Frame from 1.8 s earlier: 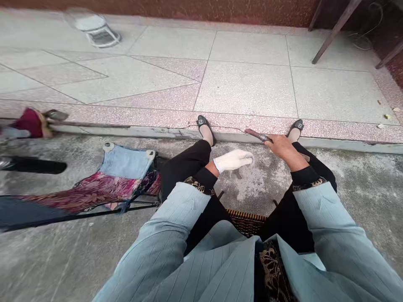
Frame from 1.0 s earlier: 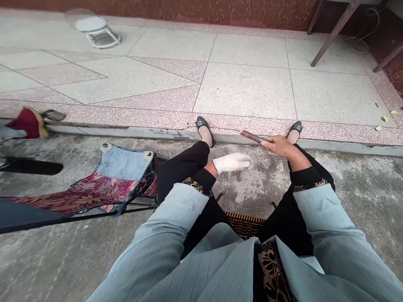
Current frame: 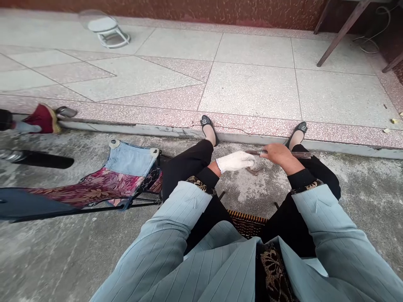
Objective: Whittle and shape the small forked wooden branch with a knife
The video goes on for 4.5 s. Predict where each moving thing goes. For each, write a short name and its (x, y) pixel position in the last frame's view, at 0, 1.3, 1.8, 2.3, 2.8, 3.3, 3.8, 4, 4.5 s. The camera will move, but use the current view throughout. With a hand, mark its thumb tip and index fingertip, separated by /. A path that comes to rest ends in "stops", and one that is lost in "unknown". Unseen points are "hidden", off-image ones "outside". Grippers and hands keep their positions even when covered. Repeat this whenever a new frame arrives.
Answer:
wooden-handled knife with metal band: (263, 154) (266, 148) (261, 144) (262, 149) (258, 149) (258, 176) (264, 144) (263, 153) (265, 139)
left hand: (256, 164)/(254, 166) (255, 166)/(251, 171) (255, 161)/(253, 167) (249, 157)/(247, 162) unknown
right hand: (259, 158)/(264, 158) (265, 149)/(273, 153) (261, 147)/(264, 154) (262, 152)/(270, 158) (258, 152)/(264, 160) (261, 176)/(271, 177) (265, 147)/(273, 152) (263, 158)/(270, 159) (264, 142)/(270, 148)

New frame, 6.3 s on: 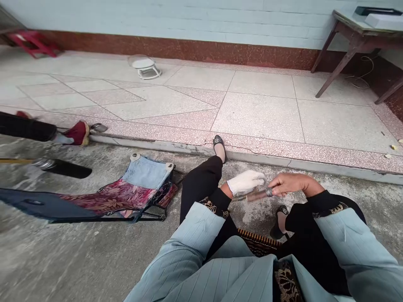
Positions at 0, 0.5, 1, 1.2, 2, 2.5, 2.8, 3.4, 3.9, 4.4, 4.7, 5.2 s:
wooden-handled knife with metal band: (268, 192) (272, 180) (271, 168) (272, 171) (273, 173) (276, 161) (275, 168) (271, 180) (274, 177) (275, 163) (277, 159) (270, 198)
left hand: (264, 181)/(263, 184) (262, 185)/(261, 188) (265, 185)/(264, 189) (264, 188)/(262, 190) (267, 190)/(264, 193) (268, 185)/(268, 191) (268, 191)/(267, 194) (266, 184)/(264, 188) (263, 181)/(264, 185) (266, 183)/(266, 188) (264, 183)/(264, 185) (262, 181)/(263, 182)
right hand: (273, 192)/(279, 195) (272, 181)/(279, 185) (273, 171)/(278, 177) (272, 173)/(276, 177) (273, 177)/(278, 179) (278, 163)/(278, 171) (274, 169)/(279, 172) (275, 183)/(278, 188) (273, 178)/(280, 182) (276, 167)/(280, 173) (276, 164)/(279, 166) (275, 198)/(275, 199)

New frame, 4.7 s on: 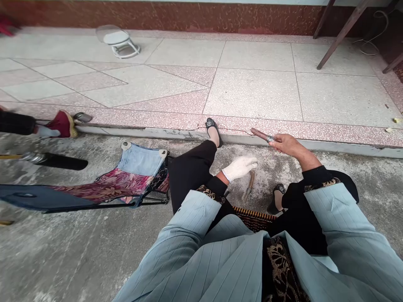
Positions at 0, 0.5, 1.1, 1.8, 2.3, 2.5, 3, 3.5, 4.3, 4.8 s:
wooden-handled knife with metal band: (269, 139) (261, 179) (266, 177) (265, 173) (268, 135) (275, 125) (267, 143) (263, 129) (278, 119) (272, 141)
left hand: (256, 164)/(257, 166) (254, 162)/(255, 164) (255, 162)/(255, 165) (258, 166)/(260, 167) (262, 163)/(262, 168) (263, 158)/(263, 162) (250, 146)/(250, 146) (260, 148)/(261, 152) (261, 154)/(261, 157) (251, 139)/(252, 143)
right hand: (268, 144)/(272, 146) (266, 179)/(267, 179) (271, 178)/(275, 178) (271, 176)/(274, 177) (268, 137)/(272, 144) (275, 126)/(275, 133) (267, 147)/(271, 148) (264, 133)/(266, 139) (276, 123)/(279, 129) (270, 137)/(268, 142)

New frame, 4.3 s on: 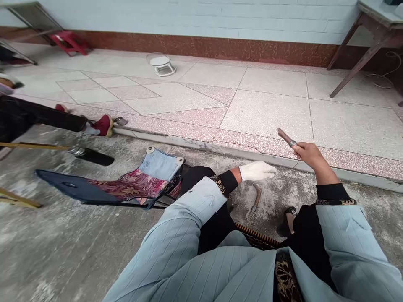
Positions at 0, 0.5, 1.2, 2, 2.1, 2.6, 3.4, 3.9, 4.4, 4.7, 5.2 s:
wooden-handled knife with metal band: (293, 144) (287, 166) (276, 186) (279, 162) (275, 178) (283, 145) (276, 186) (281, 154) (285, 156) (282, 163) (292, 145)
left hand: (275, 175)/(274, 178) (267, 160)/(267, 164) (269, 167)/(269, 170) (266, 170)/(262, 175) (262, 166)/(260, 170) (269, 169)/(268, 174) (267, 169)/(266, 172) (271, 176)/(268, 179) (271, 172)/(270, 177) (269, 175)/(267, 177) (271, 178)/(268, 181)
right hand: (291, 147)/(293, 153) (286, 162)/(282, 165) (281, 173)/(282, 174) (279, 165)/(282, 168) (278, 178)/(283, 182) (282, 148)/(287, 155) (281, 187)/(286, 189) (281, 157)/(286, 162) (283, 160)/(284, 167) (281, 167)/(287, 170) (290, 149)/(295, 156)

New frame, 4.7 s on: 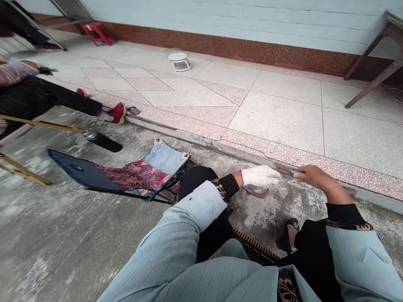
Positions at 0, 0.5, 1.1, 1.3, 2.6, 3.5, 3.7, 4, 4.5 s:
wooden-handled knife with metal band: (293, 172) (307, 154) (284, 179) (290, 164) (286, 192) (298, 160) (295, 179) (302, 157) (294, 187)
left hand: (279, 183)/(276, 185) (281, 186)/(277, 190) (275, 169)/(274, 171) (279, 172)/(274, 176) (277, 168)/(275, 171) (286, 189)/(282, 191) (281, 185)/(278, 186) (283, 179)/(280, 184) (279, 179)/(279, 181)
right hand: (292, 176)/(298, 180) (305, 158)/(309, 166) (286, 183)/(285, 185) (291, 169)/(294, 174) (294, 190)/(298, 187) (298, 162)/(301, 170) (294, 182)/(299, 186) (301, 160)/(302, 168) (299, 194)/(297, 197)

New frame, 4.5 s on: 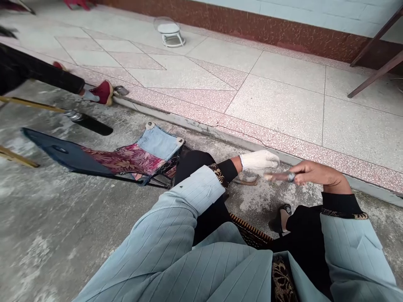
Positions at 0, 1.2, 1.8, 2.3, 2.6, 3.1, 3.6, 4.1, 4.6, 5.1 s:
wooden-handled knife with metal band: (290, 177) (308, 155) (287, 181) (295, 172) (293, 160) (289, 186) (291, 186) (296, 170) (306, 151) (306, 150)
right hand: (295, 184)/(292, 186) (309, 160)/(307, 167) (294, 184)/(293, 187) (295, 174)/(300, 178) (295, 167)/(295, 173) (297, 188)/(299, 191) (296, 185)/(299, 188) (298, 175)/(301, 178) (305, 154)/(305, 159) (305, 154)/(303, 150)

